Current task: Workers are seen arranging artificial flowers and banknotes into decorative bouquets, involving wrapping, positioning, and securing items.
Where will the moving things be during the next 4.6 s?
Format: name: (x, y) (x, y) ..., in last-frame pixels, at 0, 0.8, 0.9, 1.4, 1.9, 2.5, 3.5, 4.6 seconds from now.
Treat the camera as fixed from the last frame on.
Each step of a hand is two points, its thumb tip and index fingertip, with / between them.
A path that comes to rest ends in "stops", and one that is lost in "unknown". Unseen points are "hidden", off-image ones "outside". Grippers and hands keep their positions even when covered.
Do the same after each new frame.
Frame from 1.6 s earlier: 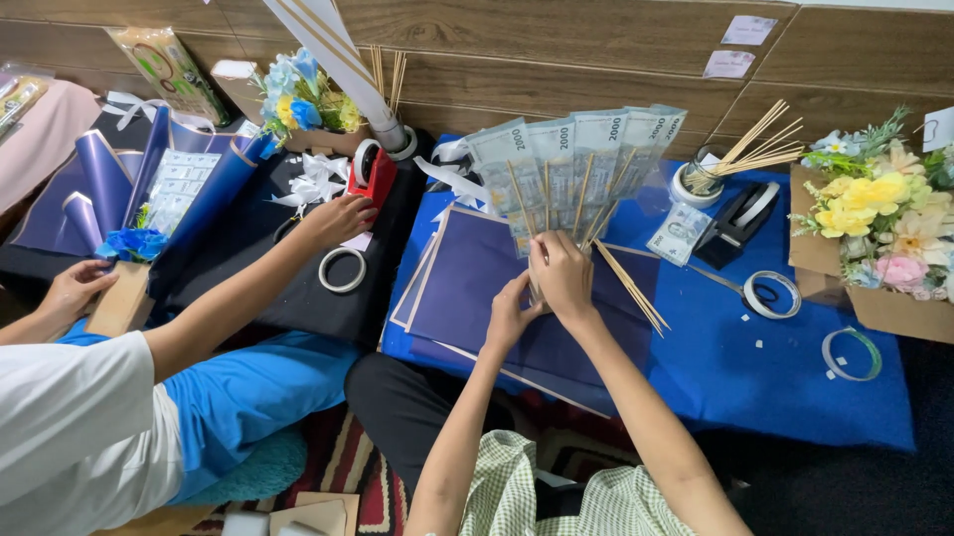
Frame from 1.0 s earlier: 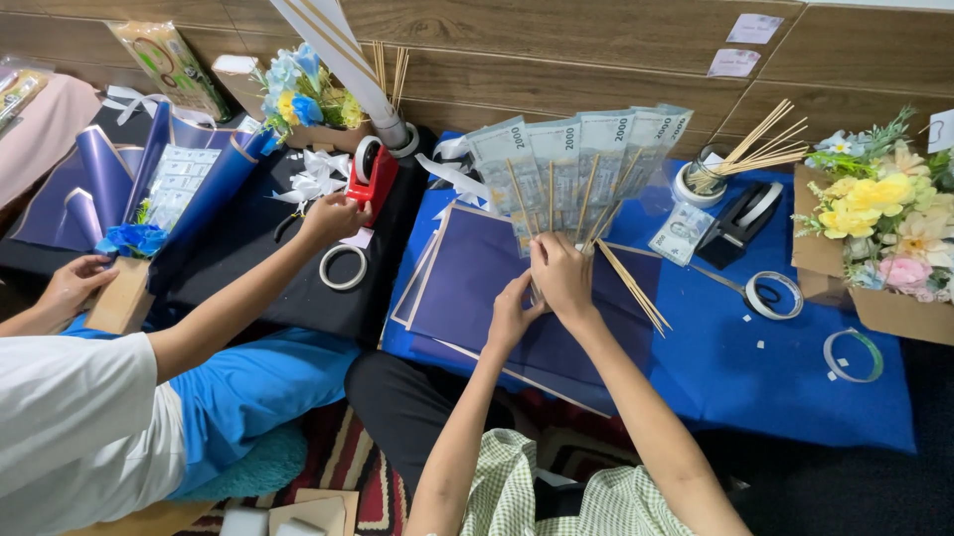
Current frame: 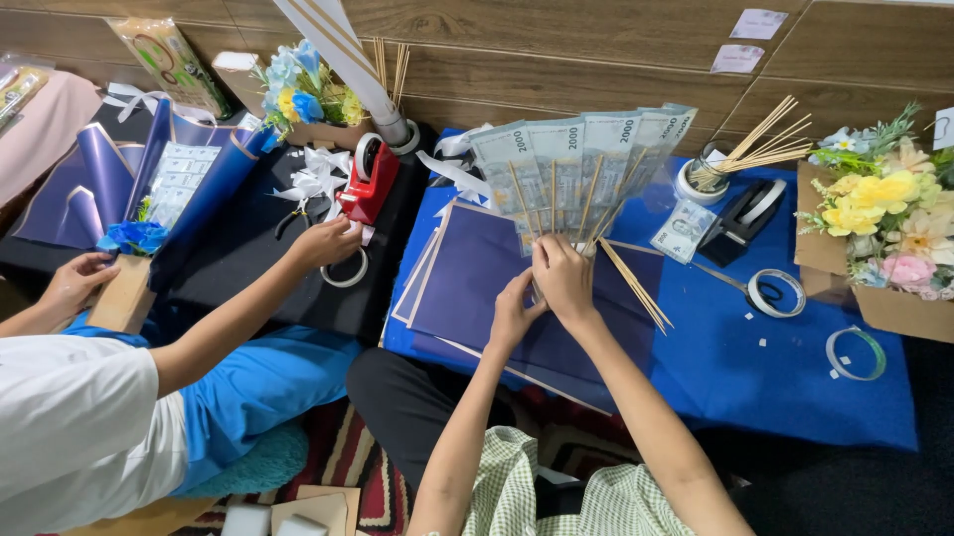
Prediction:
left hand: (549, 302)/(537, 266) (551, 302)/(537, 266) (552, 302)/(537, 266) (551, 303)/(536, 267) (550, 302)/(537, 266) (543, 298)/(534, 263) (544, 252)/(535, 254) (562, 275)/(549, 253)
right hand: (535, 239)/(537, 244) (535, 247)/(537, 249) (534, 245)/(536, 249) (534, 248)/(539, 250) (533, 250)/(540, 253) (567, 279)/(587, 252) (570, 283)/(588, 252) (572, 319)/(570, 300)

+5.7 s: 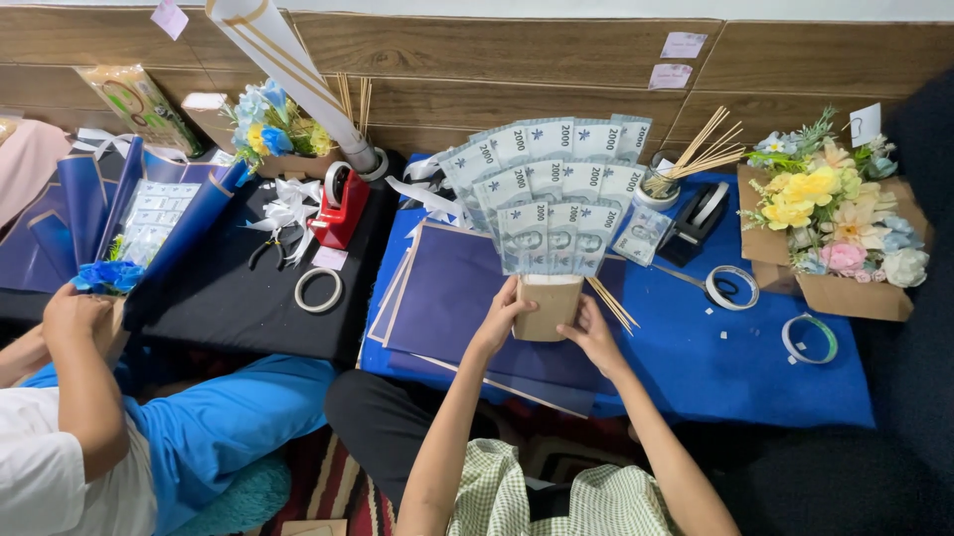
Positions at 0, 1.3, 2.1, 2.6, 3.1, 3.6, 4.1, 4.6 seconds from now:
left hand: (537, 306)/(536, 274) (522, 310)/(521, 281) (522, 305)/(518, 276) stops
right hand: (554, 329)/(569, 293) (564, 270)/(563, 258) (561, 263)/(562, 253) (561, 267)/(562, 256) (561, 266)/(560, 258) (557, 266)/(555, 255) (560, 260)/(561, 254) (562, 254)/(562, 251)

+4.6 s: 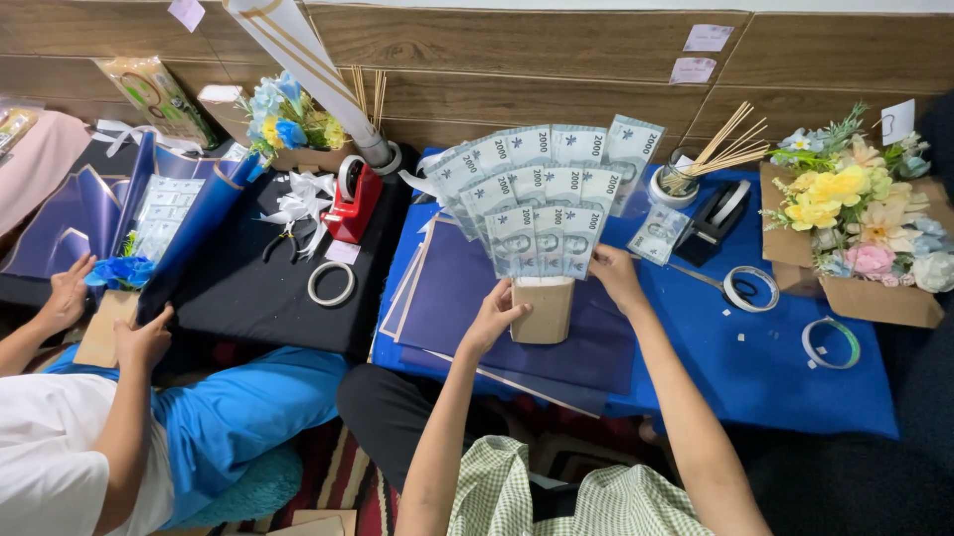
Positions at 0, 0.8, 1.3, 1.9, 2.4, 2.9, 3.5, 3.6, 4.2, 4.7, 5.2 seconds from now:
left hand: (529, 310)/(522, 273) (531, 310)/(526, 277) (532, 312)/(526, 277) (531, 312)/(522, 274) (529, 313)/(522, 273) (531, 312)/(525, 274) (531, 313)/(525, 276) (531, 312)/(522, 273) (529, 311)/(523, 274) (535, 301)/(526, 266) (554, 291)/(531, 256)
right hand: (573, 255)/(573, 251) (569, 264)/(570, 255) (572, 265)/(570, 257) (569, 270)/(568, 259) (566, 271)/(566, 266) (567, 271)/(566, 262) (573, 266)/(571, 254) (571, 265)/(569, 254) (582, 263)/(573, 253) (554, 302)/(573, 270) (551, 305)/(559, 272)

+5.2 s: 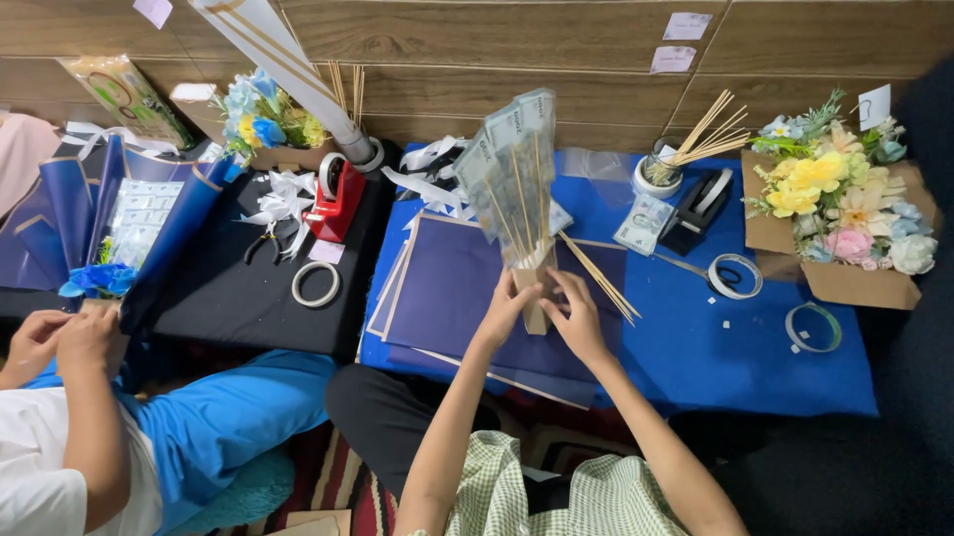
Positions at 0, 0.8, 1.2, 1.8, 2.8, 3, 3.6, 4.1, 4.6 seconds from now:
banknote fan bouquet with cardboard base: (519, 205) (538, 211) stops
left hand: (543, 286)/(520, 252) (524, 292)/(522, 268) stops
right hand: (540, 301)/(548, 267) (528, 264)/(532, 261) (532, 260)/(536, 261) (534, 258)/(534, 258) (536, 259)/(537, 260) (536, 260)/(538, 259) (534, 260)/(535, 257) (524, 262)/(524, 260) (509, 265)/(517, 264)

